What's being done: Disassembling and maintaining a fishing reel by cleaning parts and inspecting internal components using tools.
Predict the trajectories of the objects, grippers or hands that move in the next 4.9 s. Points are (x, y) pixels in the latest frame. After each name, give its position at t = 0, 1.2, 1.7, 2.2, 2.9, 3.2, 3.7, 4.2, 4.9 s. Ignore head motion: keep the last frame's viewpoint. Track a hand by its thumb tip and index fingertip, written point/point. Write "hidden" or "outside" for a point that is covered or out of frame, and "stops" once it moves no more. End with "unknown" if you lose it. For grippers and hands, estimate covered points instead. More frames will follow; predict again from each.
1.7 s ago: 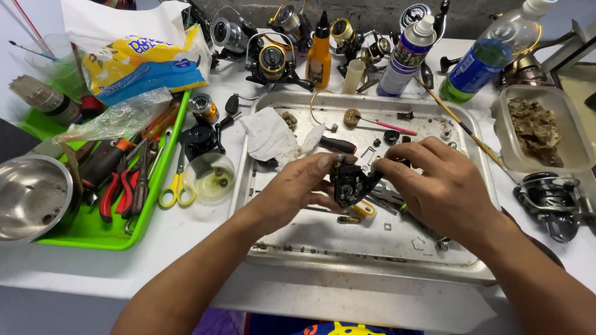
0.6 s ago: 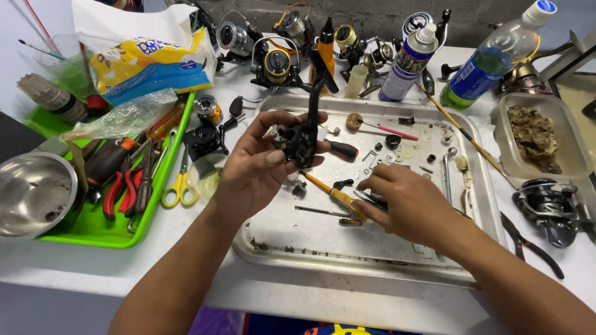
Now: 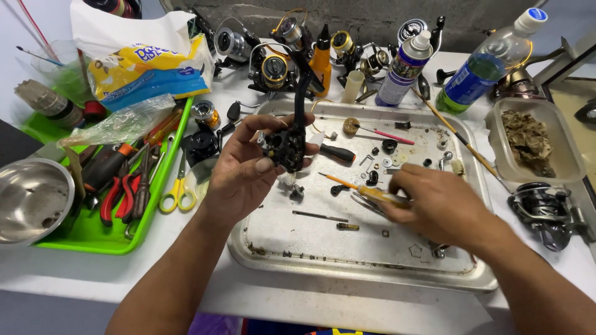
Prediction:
black fishing reel body: (287, 149) (288, 153) (288, 155) (290, 157) (304, 168) (325, 196) (333, 210) (345, 204) (347, 180)
yellow screwdriver: (368, 193) (471, 163) (459, 202) (442, 262) (439, 268) stops
green and black cutting pliers: (402, 210) (402, 210) (402, 210) (402, 210) (421, 192) (404, 173) (398, 172) stops
left hand: (270, 166)/(277, 127) (268, 169)/(283, 125) (267, 172)/(282, 125) (270, 175)/(288, 128) (300, 179)/(318, 154) (340, 184)/(343, 176) (331, 164)/(344, 176) (374, 174)/(365, 157) (373, 180)/(371, 162)
right hand: (379, 208)/(396, 200) (469, 180)/(487, 195) (466, 221)/(478, 228) (465, 275)/(467, 271) (438, 227)/(438, 188) (414, 195)/(393, 187) (395, 195)/(368, 181) (399, 190)/(379, 184) (481, 175)/(395, 156)

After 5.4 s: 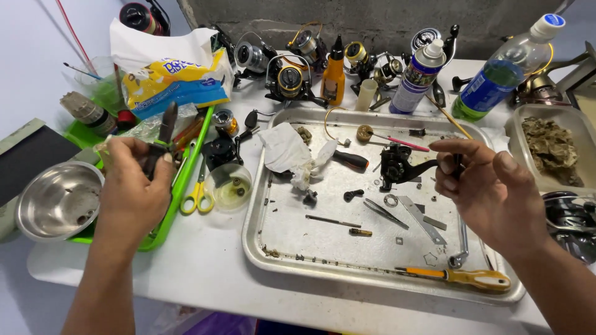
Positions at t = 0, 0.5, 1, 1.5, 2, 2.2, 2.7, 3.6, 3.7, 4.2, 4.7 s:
black fishing reel body: (396, 166) (387, 174) (371, 184) (350, 189) (351, 200) (345, 200) (341, 200) (339, 206) (340, 211) (342, 217) (342, 220)
green and black cutting pliers: (160, 147) (164, 158) (168, 168) stops
metal tweezers: (386, 213) (386, 213) (386, 213) (386, 213) (386, 213) (386, 213) (376, 208) (385, 206) (382, 211) (378, 222) (374, 226)
left hand: (166, 157)/(144, 153) (179, 171)/(160, 156) (278, 162)/(278, 149) (327, 171)/(357, 173) (341, 208)/(359, 186) (342, 224)/(350, 188) (344, 217)/(345, 181) (322, 226)/(340, 190) (323, 232)/(342, 194) (328, 232)/(352, 199) (328, 232)/(356, 201)
right hand: (505, 161)/(440, 153) (464, 171)/(432, 146) (435, 152)/(420, 138) (406, 147)/(392, 135) (405, 152)/(381, 139) (422, 155)/(410, 133) (386, 220)/(387, 206) (402, 219)/(385, 201) (402, 219)/(388, 201) (391, 224)/(382, 215) (387, 230)/(379, 220)

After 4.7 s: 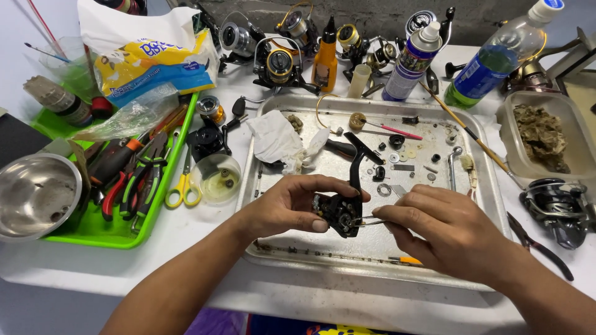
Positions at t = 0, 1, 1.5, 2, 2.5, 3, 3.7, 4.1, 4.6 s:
black fishing reel body: (341, 214) (318, 171) (323, 179) (324, 184) (328, 193) (319, 180) (317, 180) (315, 179) (313, 183)
yellow screwdriver: (411, 261) (411, 261) (411, 261) (411, 261) (411, 261) (411, 261) (411, 261) (439, 262) (436, 265)
metal tweezers: (374, 221) (395, 170) (393, 196) (401, 204) (397, 183) (401, 207) (391, 219) stops
small metal reel part: hidden hidden (377, 200) (386, 209) stops
left hand: (327, 227)/(354, 194) (303, 183)/(323, 147) (316, 196)/(330, 160) (317, 201)/(323, 166) (306, 198)/(330, 174) (303, 195)/(319, 161) (307, 199)/(316, 163) (302, 197)/(316, 162) (295, 196)/(314, 166)
right hand: (387, 224)/(379, 213) (411, 176)/(398, 174) (406, 200)/(400, 196) (415, 210)/(418, 208) (413, 198)/(400, 179) (407, 214)/(400, 209) (409, 223)/(414, 225) (439, 267)/(453, 262) (442, 269)/(447, 267)

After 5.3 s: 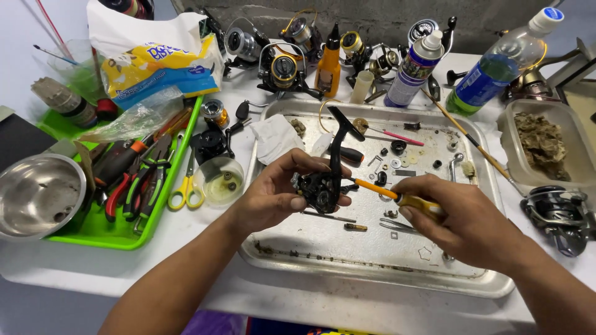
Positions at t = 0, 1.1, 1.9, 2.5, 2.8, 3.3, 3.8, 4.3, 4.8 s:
black fishing reel body: (321, 191) (330, 199) (330, 202) (331, 208) (329, 198) (327, 187) (326, 185) stops
yellow screwdriver: (405, 200) (404, 215) (399, 214) (396, 213) (389, 198) (402, 195) (405, 187) (403, 185) (402, 180)
left hand: (299, 204)/(321, 172) (324, 225)/(336, 185) (327, 225)/(338, 189) (331, 235)/(338, 195) (329, 225)/(339, 183) (323, 207)/(330, 171) (321, 203)/(330, 169) stops
right hand: (408, 215)/(396, 193) (408, 232)/(397, 207) (402, 216)/(378, 212) (401, 223)/(381, 207) (405, 204)/(385, 195) (453, 193)/(437, 181) (439, 206)/(455, 168) (447, 183)/(443, 165) (444, 189)/(443, 156)

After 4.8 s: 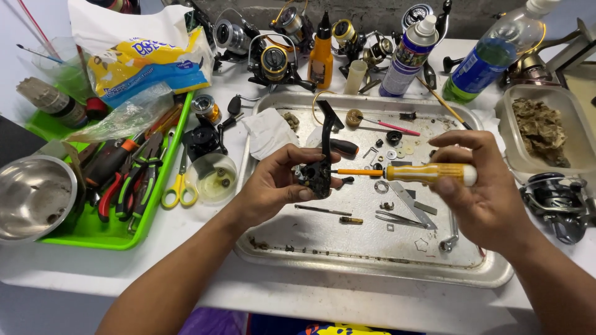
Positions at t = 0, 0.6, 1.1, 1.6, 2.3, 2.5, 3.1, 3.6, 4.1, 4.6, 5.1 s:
black fishing reel body: (315, 178) (316, 179) (317, 178) (317, 179) (315, 176) (314, 174) (313, 178) (304, 169) stops
yellow screwdriver: (396, 173) (398, 172) (398, 172) (397, 175) (398, 172) (403, 169) (404, 184) (416, 227) (422, 250) (414, 249) (406, 249)
left hand: (311, 195)/(319, 162) (312, 197)/(320, 163) (311, 197)/(320, 164) (309, 197)/(318, 163) (304, 189)/(317, 160) (301, 186)/(315, 158) (310, 188)/(317, 163) (303, 180)/(307, 151) (306, 183)/(307, 153) (308, 187)/(310, 157) (305, 187)/(306, 154)
right hand: (438, 181)/(438, 147) (435, 185)/(439, 141) (435, 185)/(449, 137) (450, 165)/(432, 146) (430, 183)/(437, 173) (438, 182)/(445, 167) (430, 184)/(427, 173) (448, 240)/(438, 223) (452, 279)/(445, 251) (366, 259)/(372, 255) (376, 251)/(381, 247)

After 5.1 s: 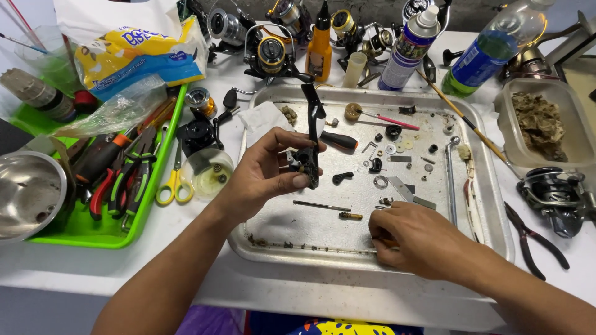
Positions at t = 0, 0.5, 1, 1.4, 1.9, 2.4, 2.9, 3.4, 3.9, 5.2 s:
black fishing reel body: (305, 167) (307, 169) (307, 178) (312, 195) (304, 159) (313, 175) (333, 186) (333, 181) (330, 181) (329, 197)
metal tweezers: (380, 207) (380, 207) (380, 207) (380, 207) (380, 207) (390, 218) (369, 201) (357, 187) (369, 179) (380, 206)
left hand: (306, 182)/(306, 148) (307, 183)/(310, 152) (292, 190)/(310, 156) (286, 204)/(317, 169) (293, 167)/(300, 138) (294, 187)/(312, 153) (328, 208)/(332, 169) (332, 198)/(327, 165) (326, 195)/(324, 165) (312, 212)/(325, 178)
right hand: (376, 247)/(381, 242) (374, 248)/(372, 242) (376, 243)/(374, 230) (381, 205)/(381, 205) (408, 184)/(409, 179) (403, 220)/(403, 213) (373, 207)/(383, 203) (365, 199)/(373, 199) (384, 192)/(389, 191) (394, 217)/(391, 204)

